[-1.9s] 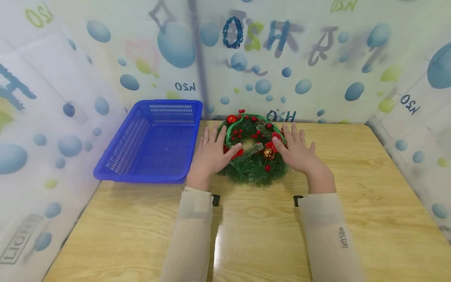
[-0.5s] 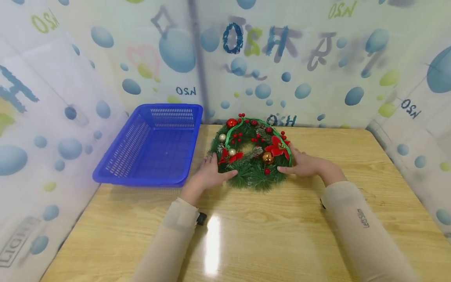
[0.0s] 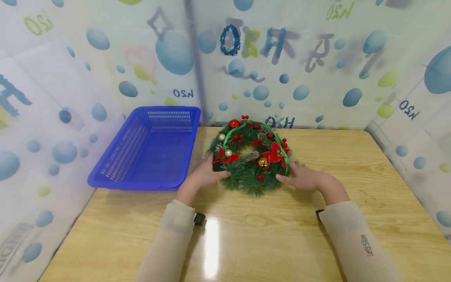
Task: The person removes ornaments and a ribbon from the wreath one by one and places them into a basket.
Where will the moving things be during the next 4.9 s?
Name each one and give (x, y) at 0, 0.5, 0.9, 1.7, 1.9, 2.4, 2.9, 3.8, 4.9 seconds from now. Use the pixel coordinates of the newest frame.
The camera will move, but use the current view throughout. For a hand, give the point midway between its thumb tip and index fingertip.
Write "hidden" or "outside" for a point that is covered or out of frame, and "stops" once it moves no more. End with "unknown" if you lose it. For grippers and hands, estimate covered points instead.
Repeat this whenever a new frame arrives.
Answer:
left hand: (217, 162) (217, 161) (217, 161) (229, 149) (252, 151) (263, 164) (261, 160) (227, 150) (229, 145)

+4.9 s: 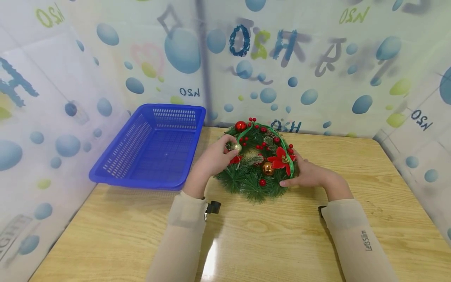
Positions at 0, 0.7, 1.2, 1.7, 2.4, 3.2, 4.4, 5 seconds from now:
small pale gold ball ornament: (237, 147) (237, 148) (236, 139) (237, 146) (232, 149) (238, 157) (173, 95) (155, 122)
left hand: (234, 146) (234, 148) (233, 138) (232, 138) (229, 140) (233, 151) (170, 97) (152, 124)

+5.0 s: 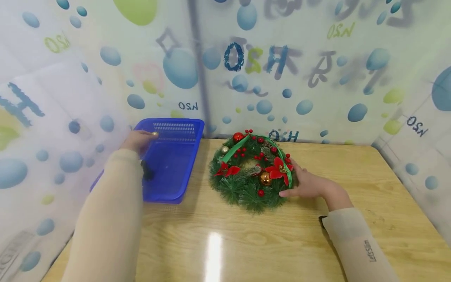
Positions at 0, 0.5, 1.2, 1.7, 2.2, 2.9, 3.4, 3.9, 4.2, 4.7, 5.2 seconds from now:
small pale gold ball ornament: (155, 135) (157, 139) (156, 141) (158, 145) (158, 141) (158, 141) (158, 141) (158, 141) (158, 141) (158, 141) hidden
small pale gold ball ornament: (225, 150) (225, 150) (225, 150) (225, 150) (225, 150) (225, 150) (225, 150) (224, 148) (225, 149) (225, 144) (214, 128)
left hand: (152, 137) (154, 142) (153, 144) (150, 143) (157, 117) (223, 126) (223, 147) (222, 151) (222, 150) (222, 145) (210, 129)

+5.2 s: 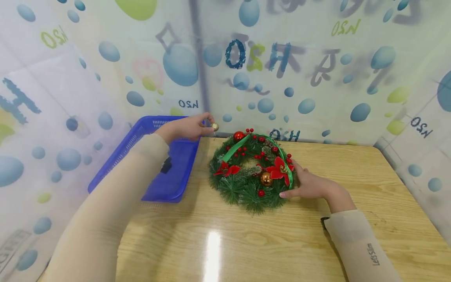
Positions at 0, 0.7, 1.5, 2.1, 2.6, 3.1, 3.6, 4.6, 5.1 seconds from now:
small pale gold ball ornament: (215, 127) (172, 125) (165, 138) stops
left hand: (210, 128) (168, 127) (161, 140) (161, 144) (163, 144) (162, 142) (174, 136) (232, 116) (234, 131)

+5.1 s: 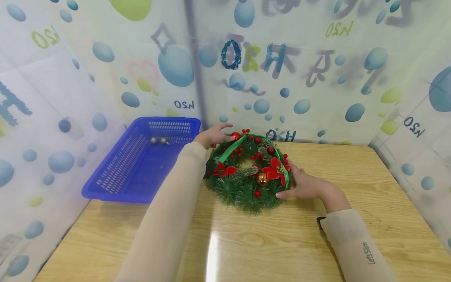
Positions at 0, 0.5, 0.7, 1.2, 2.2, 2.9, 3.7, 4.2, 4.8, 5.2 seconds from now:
shiny red ball ornament: (235, 137) (235, 137) (235, 137) (234, 137) (232, 133) (223, 116) (193, 115) (174, 114) (159, 119) (150, 127)
left hand: (230, 131) (232, 138) (233, 138) (231, 137) (230, 133) (220, 118) (191, 115) (171, 115) (156, 120) (148, 129)

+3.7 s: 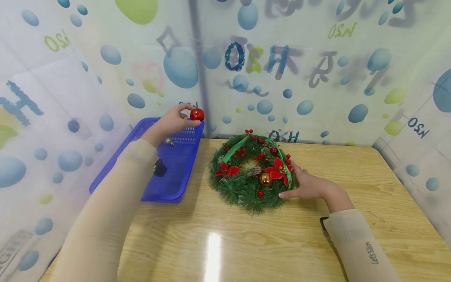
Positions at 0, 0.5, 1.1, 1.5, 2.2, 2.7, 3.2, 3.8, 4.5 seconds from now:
shiny red ball ornament: (197, 115) (179, 114) (163, 119) (155, 127) (152, 140) (153, 145) (155, 148) (156, 149) (154, 146)
left hand: (195, 115) (176, 115) (161, 121) (153, 129) (150, 141) (150, 147) (151, 149) (153, 151) (158, 126)

